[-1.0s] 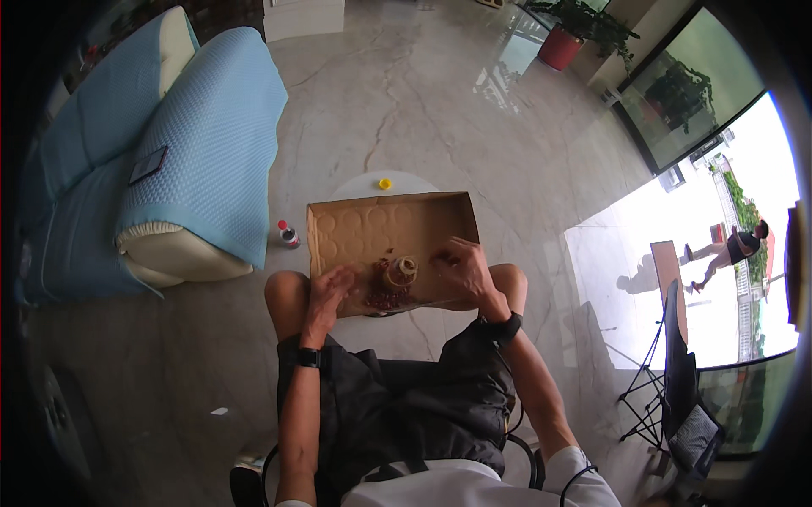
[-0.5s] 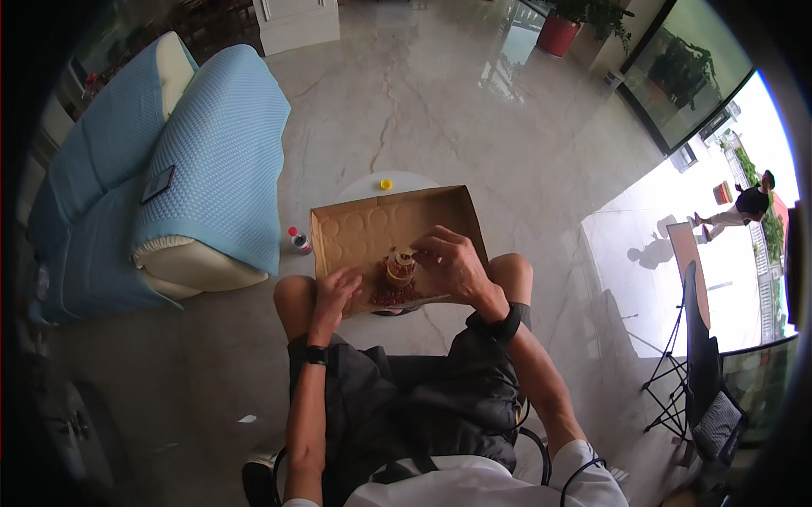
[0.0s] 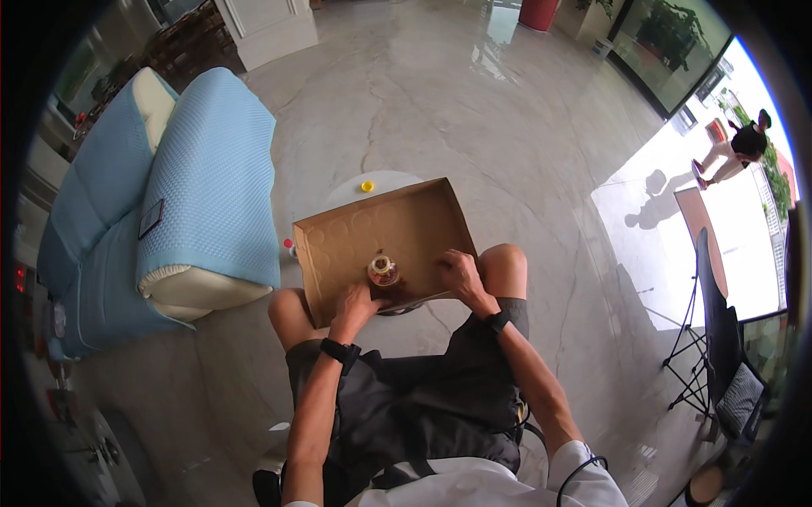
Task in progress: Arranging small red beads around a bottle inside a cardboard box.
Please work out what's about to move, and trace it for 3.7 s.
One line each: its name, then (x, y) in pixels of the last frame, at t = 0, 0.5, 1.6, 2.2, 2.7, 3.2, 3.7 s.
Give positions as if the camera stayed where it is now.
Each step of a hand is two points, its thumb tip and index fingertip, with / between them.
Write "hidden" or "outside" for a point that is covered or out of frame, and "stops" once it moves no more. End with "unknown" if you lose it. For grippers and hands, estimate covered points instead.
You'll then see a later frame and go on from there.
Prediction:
bunch of small red beads: (379, 294) (369, 293) (382, 254) (386, 253) (383, 253) (390, 252) (390, 253)
left hand: (388, 301)/(371, 289) (355, 294)/(356, 292) (365, 256)/(368, 248) (370, 260)/(381, 240) (368, 258)/(373, 234) (374, 255)/(378, 236) (376, 256)/(383, 233)

